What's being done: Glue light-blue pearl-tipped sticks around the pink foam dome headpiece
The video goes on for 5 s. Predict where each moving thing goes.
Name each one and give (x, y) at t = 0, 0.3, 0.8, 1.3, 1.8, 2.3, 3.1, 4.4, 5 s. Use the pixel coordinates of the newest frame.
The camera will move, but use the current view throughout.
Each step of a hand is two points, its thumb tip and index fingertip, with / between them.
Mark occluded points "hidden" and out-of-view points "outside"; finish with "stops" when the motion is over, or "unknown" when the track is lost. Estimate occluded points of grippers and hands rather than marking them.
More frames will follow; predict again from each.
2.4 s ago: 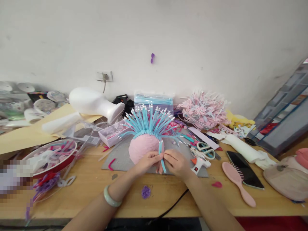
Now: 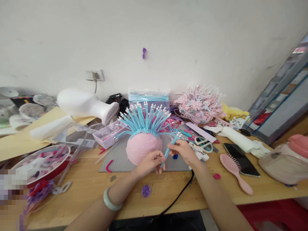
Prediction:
bunch of light-blue pearl-tipped sticks: (170, 148) (170, 146) (169, 145) (171, 144) (170, 144) (171, 143) (170, 150) (176, 144) (173, 151)
left hand: (168, 158)/(163, 161) (169, 159)/(163, 164) (169, 162)/(163, 167) (169, 163)/(164, 163) (166, 160)/(161, 160) (168, 155)/(165, 160) (169, 160)/(163, 163) (170, 163)/(166, 166) (172, 171)/(166, 174)
right hand: (167, 146)/(170, 147) (167, 144)/(170, 147) (164, 146)/(169, 150) (167, 144)/(169, 147) (168, 142)/(165, 143) (165, 145)/(167, 149) (173, 137)/(172, 146) (185, 130)/(184, 138) (175, 137)/(173, 143)

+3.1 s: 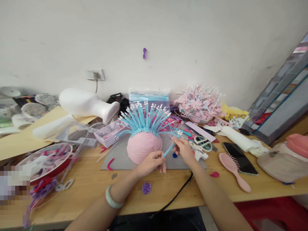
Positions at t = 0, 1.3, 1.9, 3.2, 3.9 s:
bunch of light-blue pearl-tipped sticks: (170, 148) (176, 143) (173, 150) (176, 149) (176, 149)
left hand: (169, 159)/(163, 162) (170, 161)/(166, 164) (172, 169)/(165, 172) (161, 150)/(161, 156) (160, 149)/(163, 154)
right hand: (173, 136)/(172, 145) (185, 129)/(183, 137) (175, 136)/(173, 142) (163, 150)/(165, 149) (164, 148)/(163, 151)

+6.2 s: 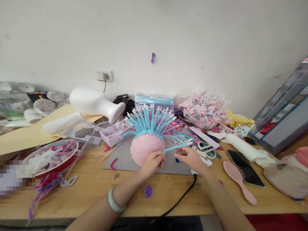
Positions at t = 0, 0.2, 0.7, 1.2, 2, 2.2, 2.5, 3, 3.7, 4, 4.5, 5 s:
bunch of light-blue pearl-tipped sticks: (176, 147) (177, 149) (172, 144) (168, 152) (163, 160) (163, 160) (163, 159) (161, 162) (160, 160) (164, 159) (160, 126) (158, 124)
left hand: (166, 154)/(164, 162) (167, 155)/(165, 162) (171, 159)/(168, 165) (162, 146)/(162, 151) (160, 145)/(156, 150) (158, 145)/(155, 150) (164, 148)/(162, 148) (162, 146)/(164, 150) (160, 143)/(158, 148) (161, 146)/(162, 146) (159, 145)/(157, 144) (162, 147)/(161, 147)
right hand: (174, 154)/(175, 154) (166, 154)/(167, 158) (165, 152)/(170, 159) (163, 160)/(169, 165) (161, 167)/(167, 171) (161, 166)/(167, 170) (160, 168)/(166, 171) (158, 171)/(166, 174) (158, 169)/(164, 172) (157, 172)/(160, 173) (158, 129)/(161, 135) (155, 128)/(156, 134)

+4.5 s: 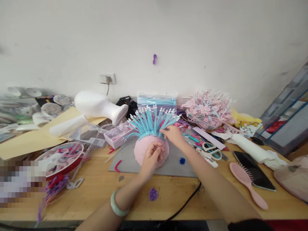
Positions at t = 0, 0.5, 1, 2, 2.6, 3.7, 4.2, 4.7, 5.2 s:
bunch of light-blue pearl-tipped sticks: (163, 127) (161, 125) (161, 124) (180, 148) (147, 146) stops
left hand: (162, 147)/(160, 146) (166, 149)/(165, 148) (164, 146)/(163, 147) (171, 152)/(170, 160) (163, 147)/(164, 153) (165, 148)/(166, 155) stops
right hand: (161, 130)/(164, 136) (157, 129)/(159, 135) (158, 129)/(161, 135) (200, 157)/(209, 176) (174, 124)/(176, 126) (162, 120)/(163, 112) (164, 115)/(161, 113) (160, 116)/(158, 112) (160, 114)/(160, 116)

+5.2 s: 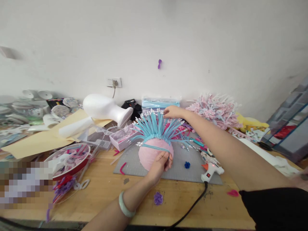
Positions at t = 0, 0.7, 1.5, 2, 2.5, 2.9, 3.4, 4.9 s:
right hand: (164, 118)/(164, 119) (171, 119)/(164, 118) (161, 119)/(165, 120) (164, 118)/(162, 118) (162, 117)/(161, 116) (164, 118)/(161, 112) (163, 118)/(162, 116) (158, 114)/(159, 117)

